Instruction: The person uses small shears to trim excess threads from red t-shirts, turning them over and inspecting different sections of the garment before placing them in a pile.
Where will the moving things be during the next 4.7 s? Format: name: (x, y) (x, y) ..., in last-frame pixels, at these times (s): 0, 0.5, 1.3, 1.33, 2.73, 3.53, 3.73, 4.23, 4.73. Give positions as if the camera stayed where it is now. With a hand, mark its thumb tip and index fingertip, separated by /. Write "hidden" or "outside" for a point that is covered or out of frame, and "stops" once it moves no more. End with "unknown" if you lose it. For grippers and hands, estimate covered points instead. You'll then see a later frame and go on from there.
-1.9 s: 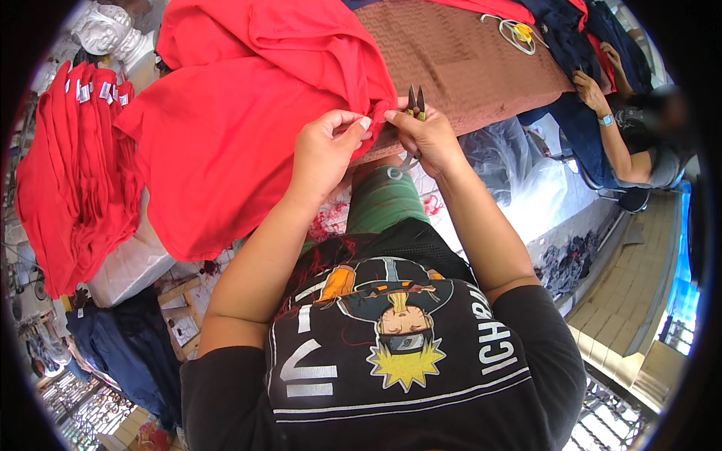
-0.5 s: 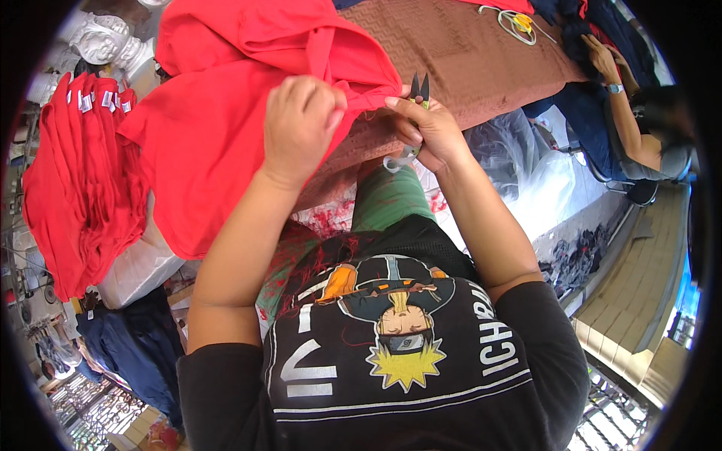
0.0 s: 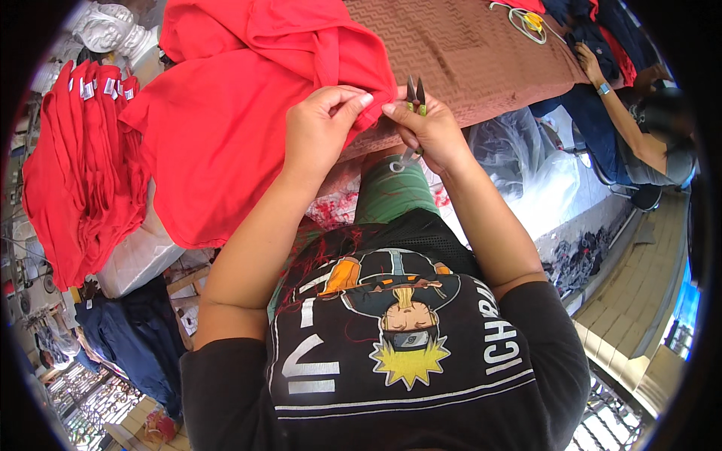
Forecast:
small yellow-handled thread shears: (416, 100) (423, 97) (425, 99) (424, 99) (452, 94) (436, 122) (438, 124) (438, 121) (432, 107)
left hand: (363, 102)/(362, 96) (362, 113)/(347, 98) (379, 100)/(375, 91) (381, 100)/(377, 90) (376, 164)/(366, 161) (345, 119)/(368, 97) (356, 119)/(373, 97) (397, 114)/(401, 107) (398, 111)/(403, 104)
right hand: (388, 103)/(383, 98) (397, 93)/(390, 95) (396, 101)/(392, 109) (396, 102)/(390, 110) (437, 102)/(441, 82) (418, 130)/(416, 128) (423, 133)/(420, 132) (421, 130)/(418, 129) (416, 119)/(411, 113)

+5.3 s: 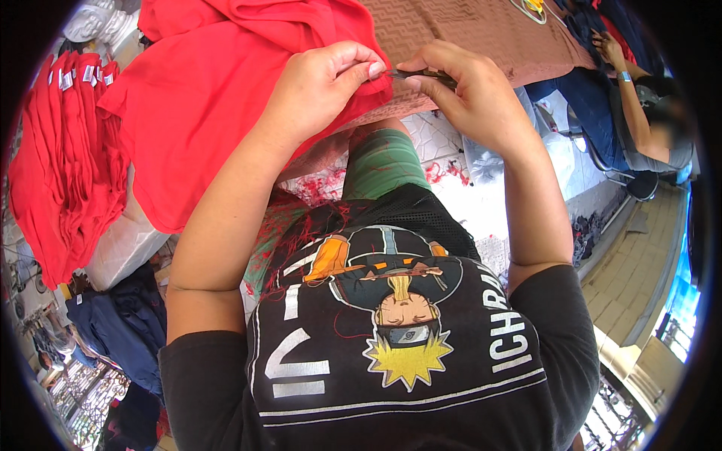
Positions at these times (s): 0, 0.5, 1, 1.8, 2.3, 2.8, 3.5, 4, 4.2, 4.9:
red sleeveless t-shirt: (237, 79) (236, 80) (246, 62) (240, 82) (233, 71) (230, 70) (231, 72) stops
small yellow-handled thread shears: (426, 76) (422, 73) (452, 68) (423, 61) (405, 49) (406, 54) (425, 77) (445, 67) (435, 68) (417, 74)
left hand: (373, 68)/(371, 67) (374, 68)/(372, 66) (335, 128)/(353, 116) (382, 89)/(368, 61) (363, 67)/(357, 36) (369, 55)/(365, 37) (376, 61)/(371, 64) (387, 69)/(380, 72) (391, 72)/(384, 72) (389, 67)/(379, 66)
right hand: (416, 84)/(407, 66) (414, 80)/(409, 63) (452, 75)/(432, 48) (397, 62)/(399, 57) (382, 58)/(382, 57) (381, 62)/(375, 55) (403, 89)/(398, 82) (433, 82)/(427, 63) (424, 84)/(423, 65) (412, 85)/(411, 70)

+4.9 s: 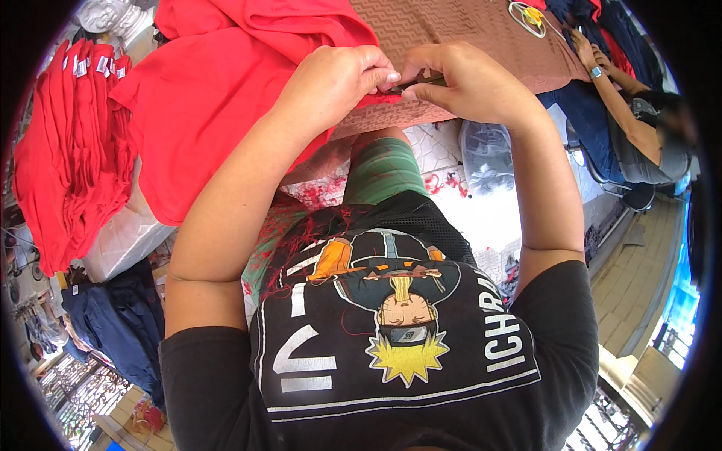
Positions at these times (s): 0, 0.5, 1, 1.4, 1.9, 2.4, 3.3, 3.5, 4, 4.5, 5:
red sleeveless t-shirt: (248, 77) (291, 102) (234, 70) (196, 99) (202, 101) (232, 55) (257, 85) (257, 85) (257, 86) (255, 84) (254, 78)
small yellow-handled thread shears: (417, 82) (486, 54) (407, 57) (369, 50) (380, 41) outside (510, 64) (455, 46) (349, 88) (335, 107) (349, 75)
left hand: (392, 76)/(383, 75) (379, 32)/(387, 31) (330, 83)/(335, 73) (300, 127)/(286, 118) outside outside (212, 174)/(218, 178) (249, 146)/(250, 140) (306, 115)/(303, 107) (279, 101)/(286, 99) (287, 97)/(290, 96)
right hand: (413, 93)/(412, 78) (462, 54)/(462, 43) (375, 59)/(395, 85) (344, 39)/(357, 79) (348, 41)/(357, 40) outside (480, 62)/(476, 59) (426, 47)/(417, 40) (334, 98)/(333, 82) (326, 109)/(325, 93) (327, 77)/(337, 69)

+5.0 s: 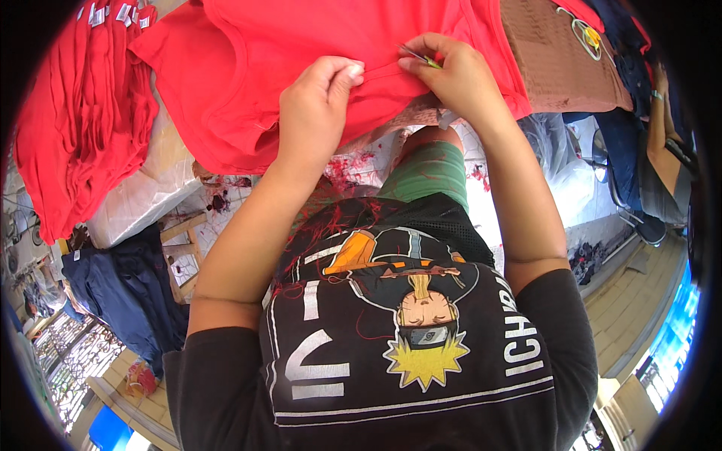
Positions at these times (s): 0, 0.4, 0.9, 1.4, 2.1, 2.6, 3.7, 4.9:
red sleeveless t-shirt: (318, 41) (314, 37) (314, 40) (313, 39) (305, 56) (329, 54) (331, 66) (321, 55)
small yellow-handled thread shears: (424, 59) (388, 72) (398, 66) (390, 81) (414, 87) (503, 38) (424, 78) (384, 96)
left hand: (357, 69)/(357, 69) (341, 64)/(344, 62) (361, 74)/(358, 73) (349, 64)/(354, 65) (184, 111)/(169, 85) (290, 83)/(278, 65) (296, 88)/(306, 81) (345, 83)/(345, 77)
right hand: (401, 56)/(410, 49) (369, 77)/(374, 68) (380, 70)/(382, 59) (388, 87)/(383, 75) (395, 88)/(398, 65) (504, 32)/(495, 14) (401, 80)/(395, 69) (382, 102)/(374, 86)

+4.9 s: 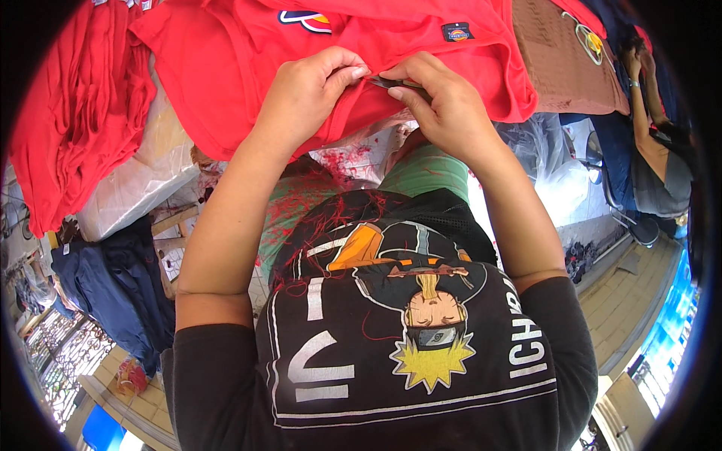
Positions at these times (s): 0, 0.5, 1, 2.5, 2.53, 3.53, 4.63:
red sleeveless t-shirt: (333, 41) (354, 45) (333, 42) (314, 44) (314, 45) (346, 40) (331, 56)
small yellow-handled thread shears: (397, 85) (421, 63) (406, 61) (391, 86) (391, 86) (412, 81) (360, 75)
left hand: (357, 70)/(356, 65) (339, 85)/(337, 59) (374, 95)/(366, 75) (372, 60)/(358, 71) (371, 60)/(358, 71) (335, 76)/(330, 98) (323, 69)/(322, 69)
right hand: (395, 91)/(388, 74) (398, 75)/(403, 50) (382, 71)/(384, 73) (389, 95)/(381, 80) (391, 94)/(383, 80) (401, 88)/(394, 72) (359, 81)/(353, 75)

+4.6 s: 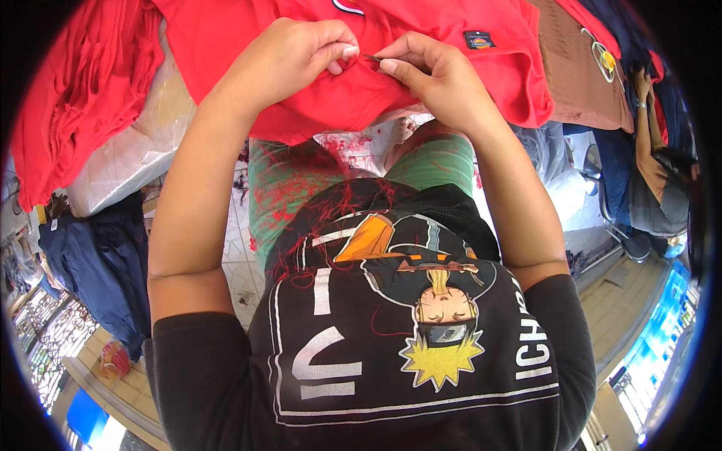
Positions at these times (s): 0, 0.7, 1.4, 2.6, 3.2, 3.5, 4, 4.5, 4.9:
red sleeveless t-shirt: (361, 36) (361, 37) (330, 63) (330, 63) (333, 64) (323, 79) (326, 72) (330, 61) (330, 61)
small yellow-handled thread shears: (386, 60) (379, 66) (441, 56) (448, 56) (450, 66) (441, 69) (430, 81) (410, 89) (412, 87)
left hand: (351, 49)/(348, 49) (351, 50)/(350, 50) (293, 94)/(282, 111) (279, 166)/(269, 153) (310, 140)/(307, 145) (293, 155)/(306, 171) (284, 165)/(277, 197) (296, 169)/(281, 200) (336, 150)/(316, 146)
right hand: (385, 66)/(378, 59) (378, 70)/(375, 63) (433, 62)/(426, 43) (442, 63)/(440, 43) (439, 76)/(434, 46) (432, 82)/(425, 54) (432, 90)/(415, 71) (431, 92)/(406, 77) (435, 90)/(413, 71)

